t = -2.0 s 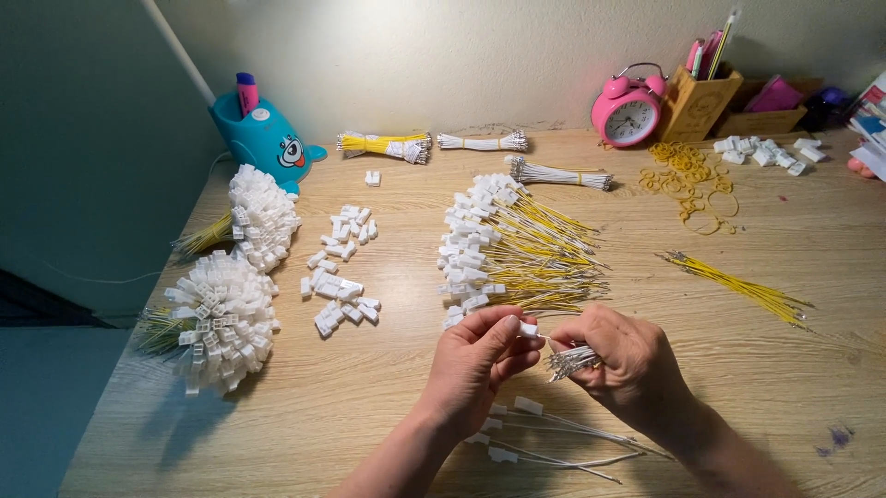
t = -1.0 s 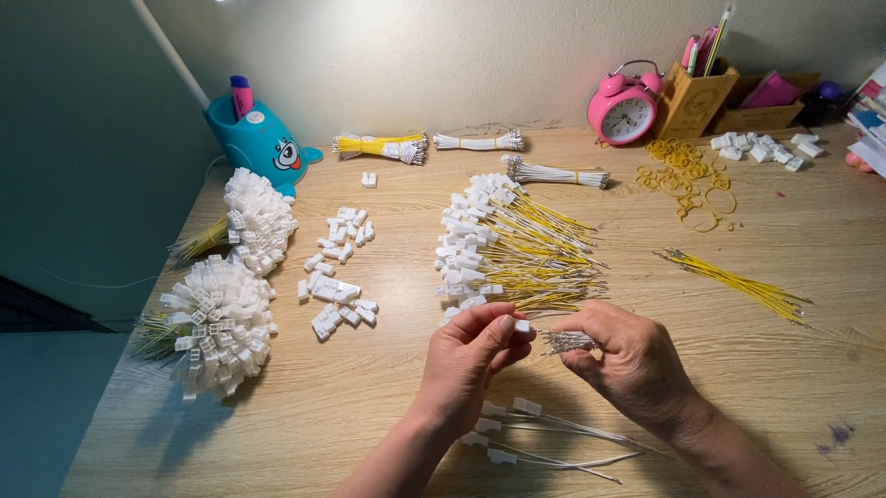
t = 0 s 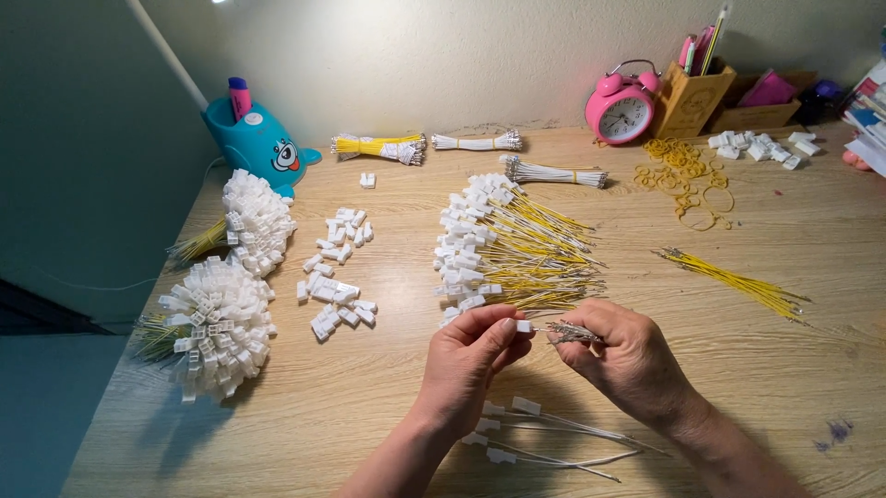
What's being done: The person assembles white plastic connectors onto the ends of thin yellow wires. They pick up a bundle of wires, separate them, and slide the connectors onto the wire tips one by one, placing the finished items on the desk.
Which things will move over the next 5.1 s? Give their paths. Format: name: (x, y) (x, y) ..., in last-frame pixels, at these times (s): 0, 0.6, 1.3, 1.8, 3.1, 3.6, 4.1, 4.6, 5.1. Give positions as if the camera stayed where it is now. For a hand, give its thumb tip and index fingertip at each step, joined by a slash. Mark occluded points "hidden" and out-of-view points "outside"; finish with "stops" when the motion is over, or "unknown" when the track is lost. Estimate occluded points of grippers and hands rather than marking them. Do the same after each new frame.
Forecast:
bundle of white wires: (576, 333) (574, 333) (575, 335) (580, 332) (571, 343) (571, 347) (653, 278) (595, 314) (571, 315)
white plastic connector: (523, 326) (525, 326) (525, 328) (521, 326) (528, 335) (524, 341) (536, 411) stops
single white wire: hidden hidden hidden hidden hidden hidden (605, 412) (600, 437) (600, 437)
left hand: (510, 323)/(514, 314) (514, 324)/(519, 312) (521, 333)/(521, 316) (517, 326)/(514, 312) (522, 336)/(525, 323) (519, 343)/(521, 329) (536, 404)/(537, 402) (522, 315)/(526, 285) (559, 291)/(596, 268)
right hand: (559, 342)/(549, 335) (558, 341)/(548, 340) (562, 343)/(550, 336) (564, 343)/(556, 334) (558, 352)/(547, 338) (555, 351)/(542, 350) (627, 285)/(609, 285) (574, 315)/(556, 327) (530, 335)/(541, 362)

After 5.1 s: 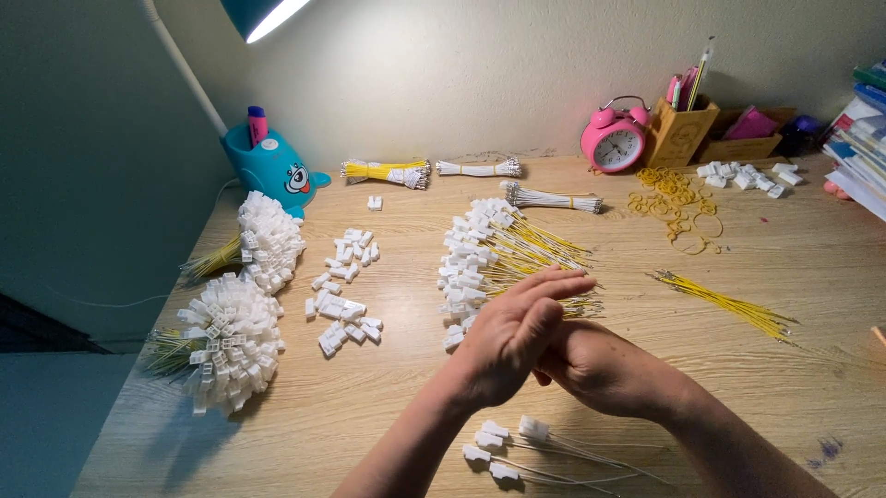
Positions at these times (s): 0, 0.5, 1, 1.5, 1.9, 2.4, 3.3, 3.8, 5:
bundle of white wires: (569, 332) (545, 333) (575, 327) (582, 325) (580, 317) (572, 318) (563, 326) (565, 330) (563, 338)
white plastic connector: hidden hidden hidden hidden (365, 330) (410, 327) (506, 321) (506, 325) (526, 340)
left hand: (557, 304)/(591, 285) (523, 337)/(524, 341) (450, 323)/(447, 303) (373, 339)/(383, 339) (367, 338)/(372, 327) (378, 321)/(373, 326) (490, 311)/(499, 308) (490, 315)/(498, 313) (513, 337)/(515, 333)
right hand: (530, 350)/(541, 376) (531, 346)/(547, 372) (555, 335)/(571, 365) (557, 337)/(580, 357) (555, 330)/(568, 347) (549, 332)/(552, 346) (539, 336)/(564, 356) (541, 336)/(564, 358) (542, 344)/(571, 364)

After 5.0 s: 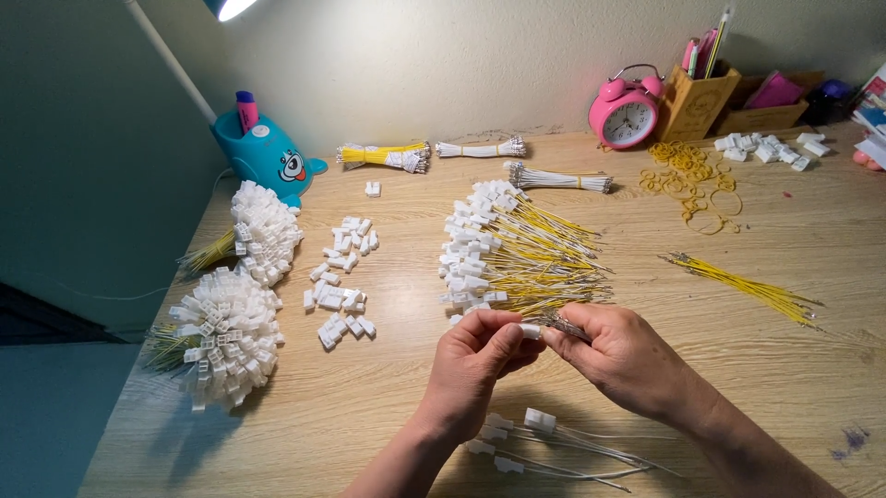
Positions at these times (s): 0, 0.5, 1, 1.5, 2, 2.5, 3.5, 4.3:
bundle of white wires: (569, 328) (602, 296) (604, 296) (587, 308) (573, 313) (571, 317) (577, 308) (580, 305)
white plastic connector: (530, 331) (510, 367) (526, 410) stops
white plastic connector: hidden hidden hidden (355, 299) (518, 313) (532, 322) (521, 313) (506, 305)
single white wire: (550, 333) (569, 360) (593, 400) stops
left hand: (516, 329)/(518, 324) (511, 370)/(507, 358) (373, 327)/(391, 302) (373, 329)/(365, 328) (511, 318)/(521, 301) (525, 314)/(527, 324) (520, 320)/(528, 311) (502, 308)/(506, 300)
right hand: (546, 335)/(578, 355) (580, 309)/(564, 314) (583, 306)/(597, 320) (561, 316)/(563, 332) (549, 323)/(571, 345) (547, 321)/(569, 345) (549, 315)/(536, 322) (555, 318)/(577, 335)

